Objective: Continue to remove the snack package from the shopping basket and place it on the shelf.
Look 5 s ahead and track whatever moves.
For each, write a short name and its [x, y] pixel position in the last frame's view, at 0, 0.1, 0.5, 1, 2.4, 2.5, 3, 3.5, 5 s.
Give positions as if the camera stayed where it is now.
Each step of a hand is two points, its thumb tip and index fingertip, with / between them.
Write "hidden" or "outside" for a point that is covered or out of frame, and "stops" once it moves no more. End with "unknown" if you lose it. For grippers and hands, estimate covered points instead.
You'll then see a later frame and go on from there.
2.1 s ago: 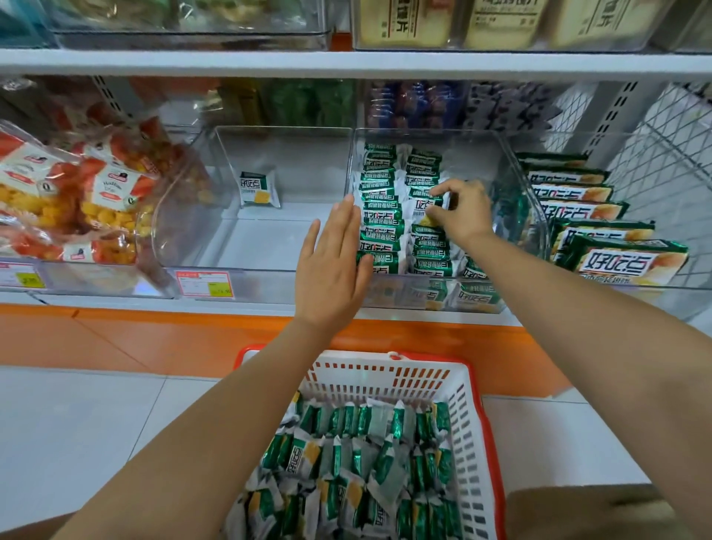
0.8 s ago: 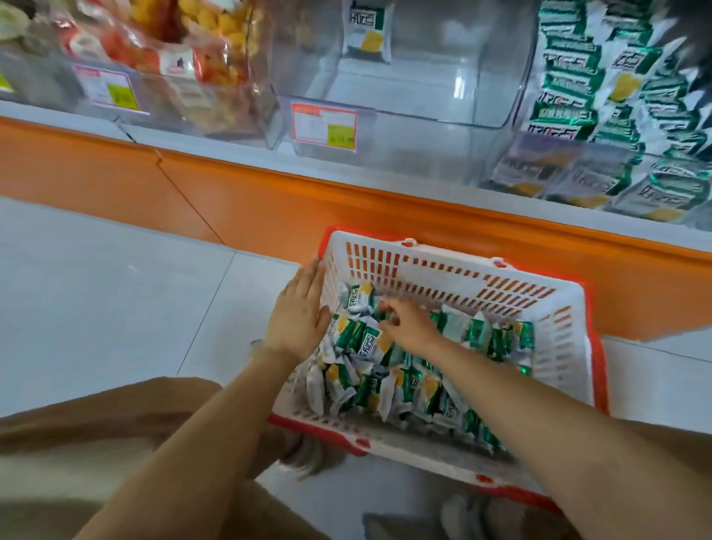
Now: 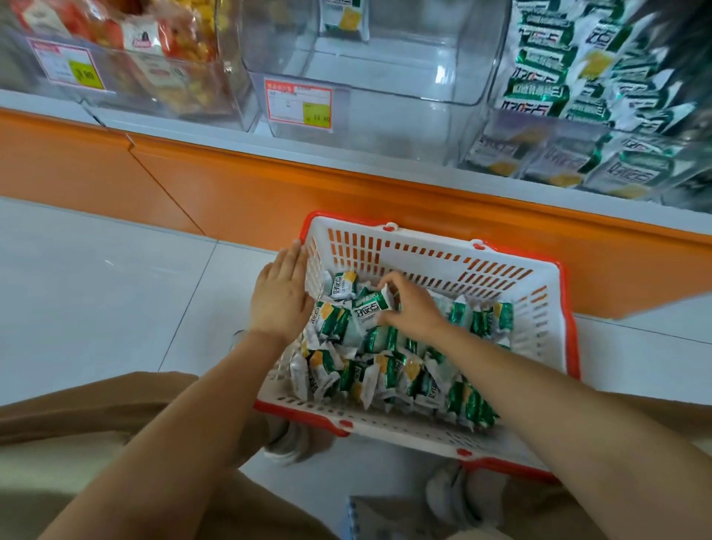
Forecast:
green and white snack packet: [373, 308] [384, 292] [496, 207] [689, 48] [614, 53] [610, 53] [610, 53] hidden hidden
green and white snack packet: hidden hidden hidden hidden hidden [335, 322] [335, 322] [327, 324] outside
left hand: [309, 288]/[301, 244] [316, 276]/[306, 235] [405, 199]/[416, 149] [524, 99]/[538, 14] [495, 104]/[490, 66] [465, 128]/[461, 92] [314, 266]/[309, 238] [305, 286]/[293, 245] [534, 114]/[553, 35]
right hand: [373, 315]/[380, 288] [385, 301]/[394, 272] [506, 210]/[523, 179] [682, 64]/outside [604, 46]/[618, 23] [549, 88]/[550, 77] [364, 275]/[363, 271] [322, 314]/[328, 315] [698, 85]/outside

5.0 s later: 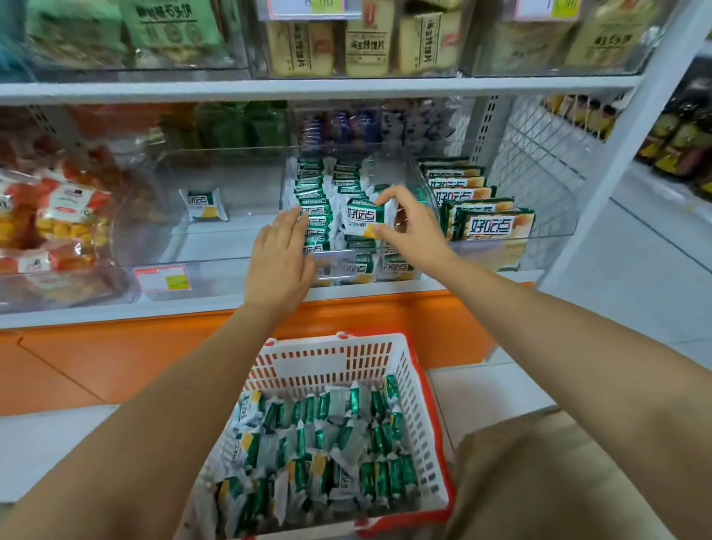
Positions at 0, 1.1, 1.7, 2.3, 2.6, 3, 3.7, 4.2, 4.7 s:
green and white snack packet: [247, 449] [247, 449] [247, 449] [247, 449] [247, 449] [243, 443] [266, 369] [342, 245] [359, 225]
left hand: [309, 252]/[303, 214] [311, 243]/[298, 205] [282, 265]/[275, 231] [201, 391]/[187, 358] [198, 418]/[189, 391] [198, 417]/[188, 387] [211, 384]/[204, 361] [279, 284]/[279, 247] [307, 265]/[293, 224]
right hand: [375, 225]/[380, 207] [360, 225]/[364, 211] [304, 232]/[306, 226] [247, 396]/[250, 395] [246, 430]/[245, 416] [239, 444]/[253, 439] [270, 375]/[278, 354] [351, 252]/[356, 233] [366, 232]/[371, 215]

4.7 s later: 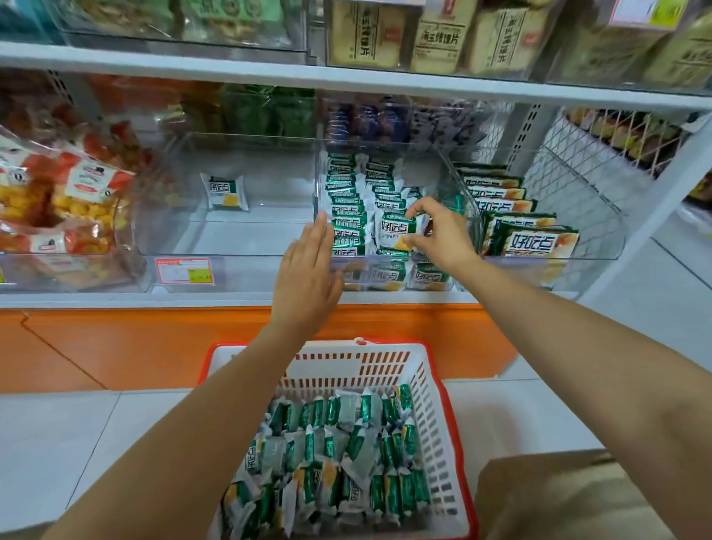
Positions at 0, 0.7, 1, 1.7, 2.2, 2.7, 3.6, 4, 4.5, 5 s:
green and white snack packet: [259, 404] [259, 404] [259, 404] [259, 404] [258, 405] [265, 404] [326, 339] [398, 247] [389, 237] [393, 239]
left hand: [338, 269]/[327, 224] [330, 273]/[326, 226] [319, 280]/[319, 231] [218, 403]/[209, 368] [216, 412]/[209, 382] [213, 413]/[207, 381] [325, 346]/[323, 328] [350, 271]/[343, 234] [348, 263]/[330, 216] [348, 263]/[332, 219]
right hand: [402, 238]/[409, 221] [397, 235]/[404, 210] [394, 235]/[397, 210] [270, 402]/[270, 389] [252, 413]/[258, 404] [271, 397]/[269, 395] [337, 345]/[335, 307] [406, 253]/[415, 236] [394, 237]/[403, 225] [396, 245]/[407, 224]

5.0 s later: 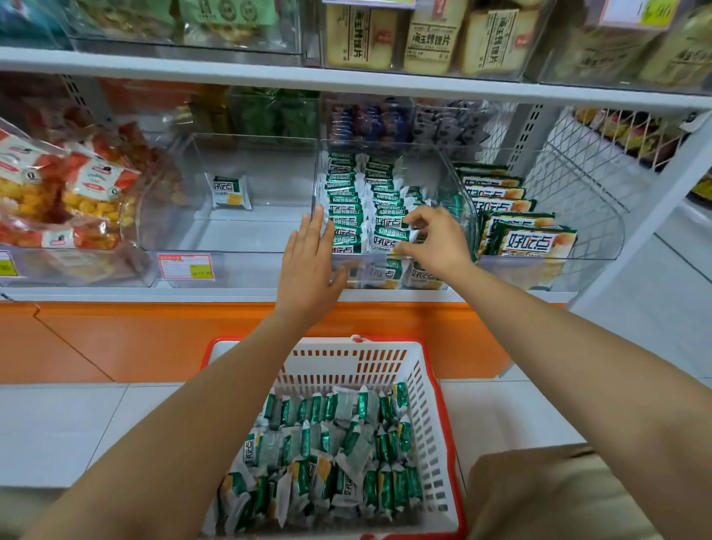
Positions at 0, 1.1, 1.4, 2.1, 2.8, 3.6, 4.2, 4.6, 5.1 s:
green and white snack packet: hidden hidden hidden [259, 368] [361, 272] [386, 246] stops
left hand: [345, 260]/[329, 217] [216, 408]/[206, 369] [218, 408]/[205, 370] [237, 372]/[226, 356] [354, 280]/[342, 259] [351, 269]/[338, 224] [325, 284]/[321, 240] [242, 364]/[235, 334] [219, 410]/[200, 372]
right hand: [393, 243]/[403, 223] [269, 411]/[270, 405] [254, 468]/[259, 461] [280, 370]/[277, 361] [372, 277]/[369, 253] [400, 250]/[396, 243] [380, 264]/[373, 257] [288, 363]/[282, 363] [288, 463]/[298, 459]

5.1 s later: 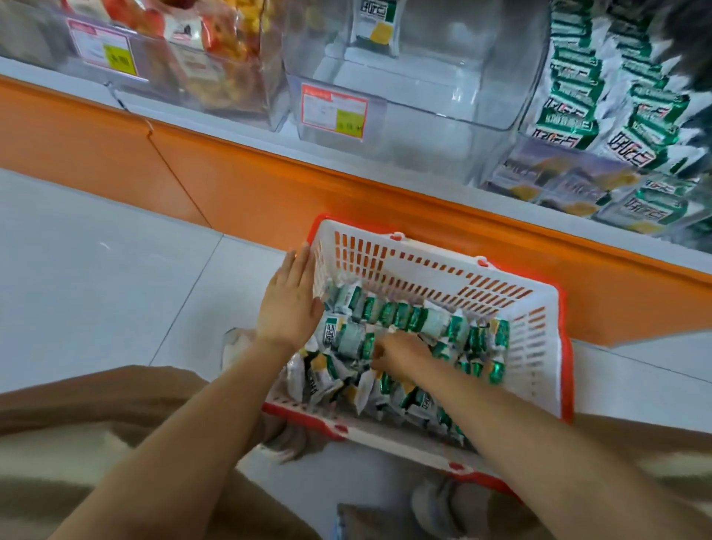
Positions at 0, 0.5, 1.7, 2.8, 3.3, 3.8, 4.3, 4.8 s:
green and white snack packet: hidden [391, 324] outside outside [708, 35] [678, 36] [674, 35] [671, 37]
left hand: [320, 293]/[306, 249] [329, 288]/[318, 250] outside outside/[711, 28] [707, 51]/[703, 14] [707, 35]/[638, 35] [689, 47]/[673, 24] [682, 41]/[670, 24]
right hand: [372, 362]/[381, 360] [400, 324]/[400, 310] outside outside outside outside outside outside

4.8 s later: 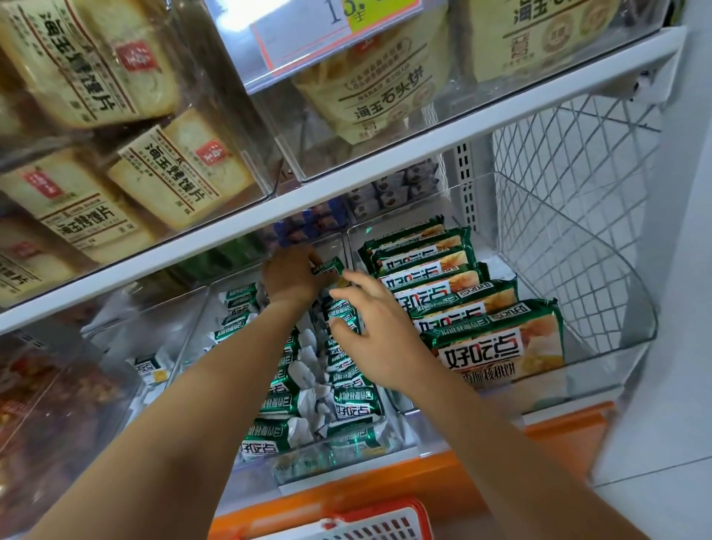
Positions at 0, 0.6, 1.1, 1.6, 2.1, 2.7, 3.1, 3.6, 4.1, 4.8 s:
green and white snack packet: outside outside outside outside outside outside outside [272, 528] [282, 326] [323, 282]
left hand: [335, 269]/[321, 266] [303, 287]/[301, 293] [281, 514]/[284, 492] outside outside outside/[306, 535] outside [273, 523]/[282, 502] [281, 322]/[264, 314] [326, 286]/[312, 274]
right hand: [331, 313]/[331, 286] [327, 342]/[315, 318] outside/[379, 516] outside/[379, 506] outside outside/[353, 518] [323, 518]/[319, 536] [310, 498]/[295, 475] [334, 328]/[329, 292] [334, 317]/[344, 271]

